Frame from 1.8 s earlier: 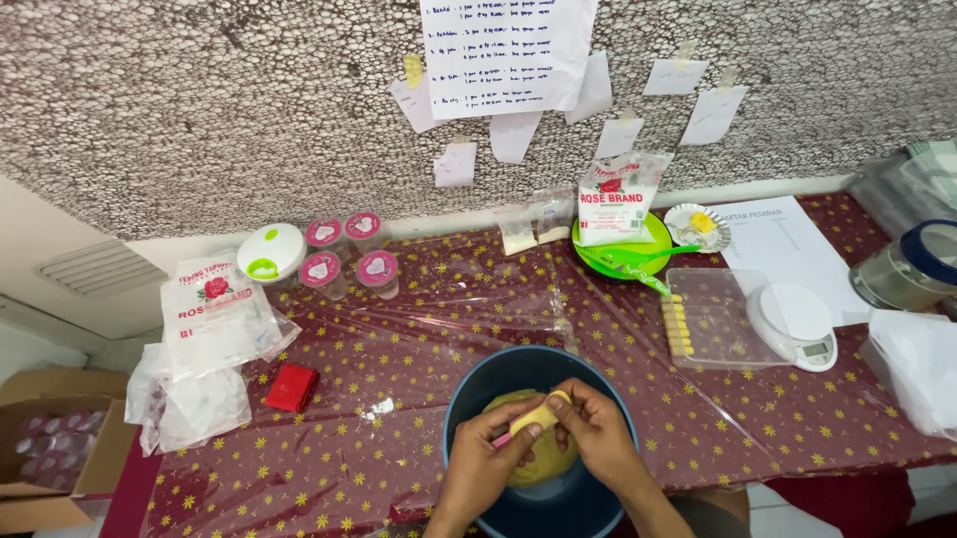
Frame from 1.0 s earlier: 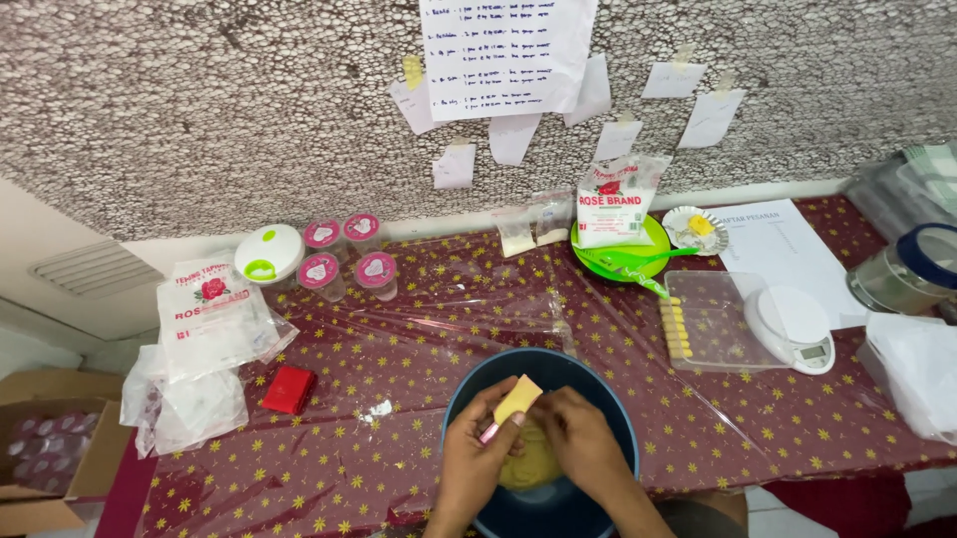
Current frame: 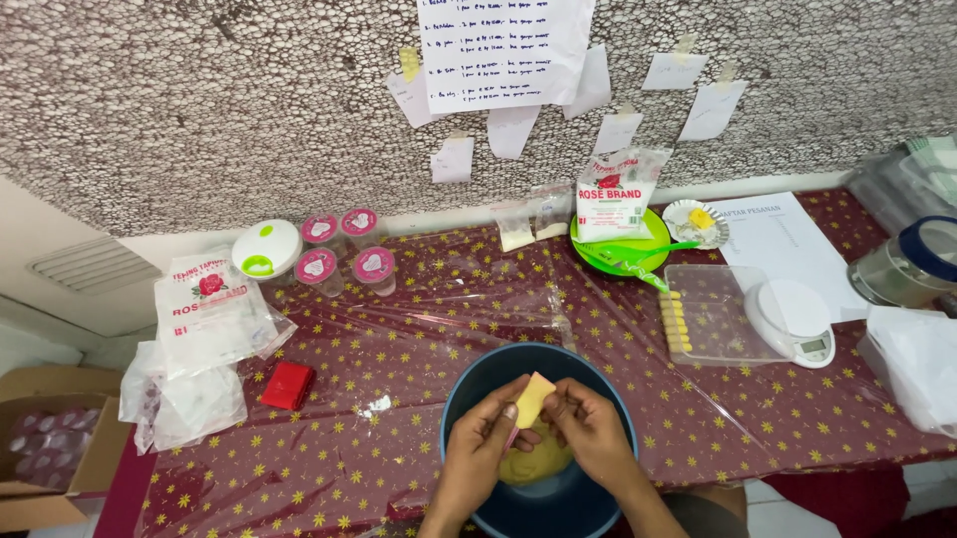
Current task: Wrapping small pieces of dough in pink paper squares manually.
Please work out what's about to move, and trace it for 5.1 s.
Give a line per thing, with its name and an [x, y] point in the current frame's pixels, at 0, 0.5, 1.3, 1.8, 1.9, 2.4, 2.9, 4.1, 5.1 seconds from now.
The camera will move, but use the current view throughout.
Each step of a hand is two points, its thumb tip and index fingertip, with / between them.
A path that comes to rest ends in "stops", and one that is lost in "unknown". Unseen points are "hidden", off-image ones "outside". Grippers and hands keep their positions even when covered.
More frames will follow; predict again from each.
small yellow dough roll: [532, 400] [532, 406] [535, 398] [530, 391] [530, 388] [544, 395] [546, 393] [555, 396] [554, 394]
left hand: [517, 410]/[527, 379] [520, 409]/[533, 393] [521, 409]/[534, 387] [517, 405]/[531, 388] [515, 404]/[528, 385] [537, 431]/[541, 386] [530, 428]/[537, 389] [533, 430]/[544, 391] [531, 433]/[544, 393]
right hand: [544, 399]/[545, 413] [531, 413]/[546, 425] [537, 404]/[546, 416] [526, 416]/[536, 380] [527, 415]/[540, 368] [539, 406]/[548, 371] [527, 417]/[545, 358] [543, 405]/[554, 361] [541, 404]/[550, 363]

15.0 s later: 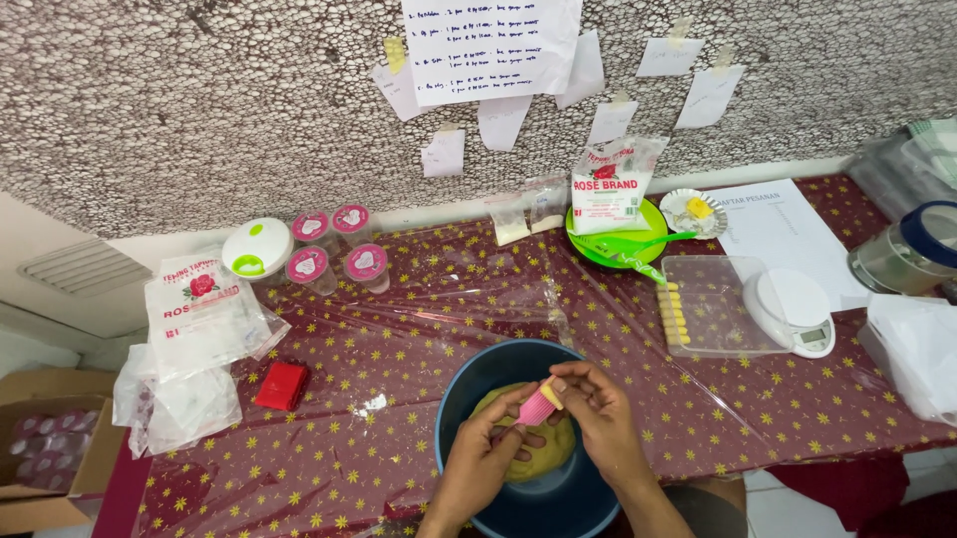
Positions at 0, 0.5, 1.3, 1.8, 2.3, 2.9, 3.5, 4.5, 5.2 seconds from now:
pink rectangular strip: [535, 408] [536, 408] [534, 407] [535, 406] [535, 406] [537, 405] [529, 415] [518, 404] [512, 396]
small yellow dough roll: [552, 393] [554, 396] [552, 393] [554, 392] [554, 392] [556, 391] [548, 402] [531, 386] [524, 379]
left hand: [525, 426]/[540, 383] [524, 425]/[540, 388] [519, 423]/[536, 388] [519, 423]/[536, 389] [519, 420]/[535, 387] [518, 423]/[536, 390] [525, 429]/[539, 379] [516, 415]/[518, 367] [512, 408]/[514, 366]
right hand: [556, 384]/[548, 374] [557, 383]/[549, 377] [557, 383]/[547, 373] [561, 380]/[547, 375] [564, 377]/[548, 373] [559, 383]/[556, 386] [552, 387]/[552, 395] [553, 391]/[541, 377] [523, 410]/[519, 359]

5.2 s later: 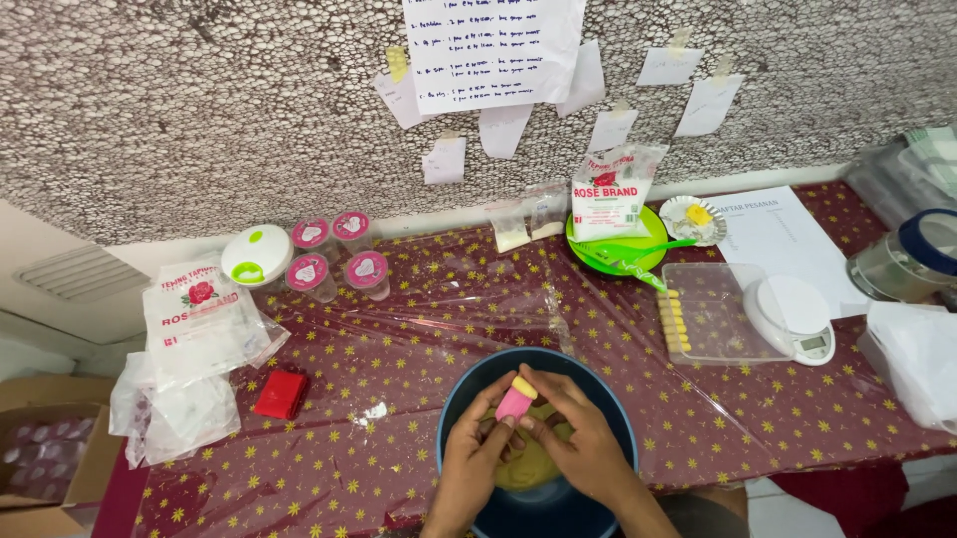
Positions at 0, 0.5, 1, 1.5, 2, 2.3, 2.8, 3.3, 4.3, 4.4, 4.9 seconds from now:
small yellow dough roll: [525, 387] [540, 395] [542, 393] [534, 387] [535, 393] [532, 389] [540, 391] [544, 397] [555, 384] [556, 386] [546, 398]
left hand: [513, 416]/[515, 374] [521, 427]/[530, 382] [521, 431]/[534, 383] [518, 423]/[519, 374] [519, 426]/[526, 382] [517, 422]/[517, 374] [524, 431]/[528, 385] [525, 431]/[535, 389] [522, 423]/[527, 386] [518, 417]/[517, 378] [514, 413]/[526, 391]
right hand: [524, 418]/[520, 367] [537, 409]/[541, 396] [549, 394]/[543, 391] [550, 397]/[543, 381] [549, 402]/[542, 388] [552, 398]/[544, 377] [541, 403]/[536, 375] [541, 405]/[530, 381] [560, 388]/[552, 368] [563, 386]/[555, 366] [553, 393]/[539, 383]

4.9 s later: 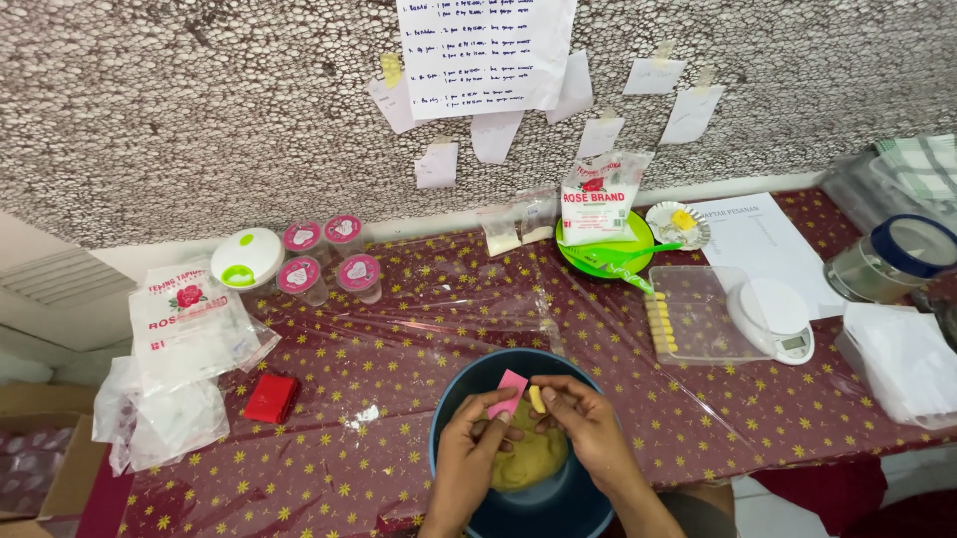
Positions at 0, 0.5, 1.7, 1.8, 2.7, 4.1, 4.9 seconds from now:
small yellow dough roll: [537, 399] [543, 399] [671, 354] [671, 354] [671, 363] stops
right hand: [543, 394]/[530, 384] [551, 388]/[537, 382] [675, 356]/[668, 355] [679, 356]/[670, 358] [544, 411]/[549, 403] [536, 411]/[536, 393] [533, 396]/[526, 393]

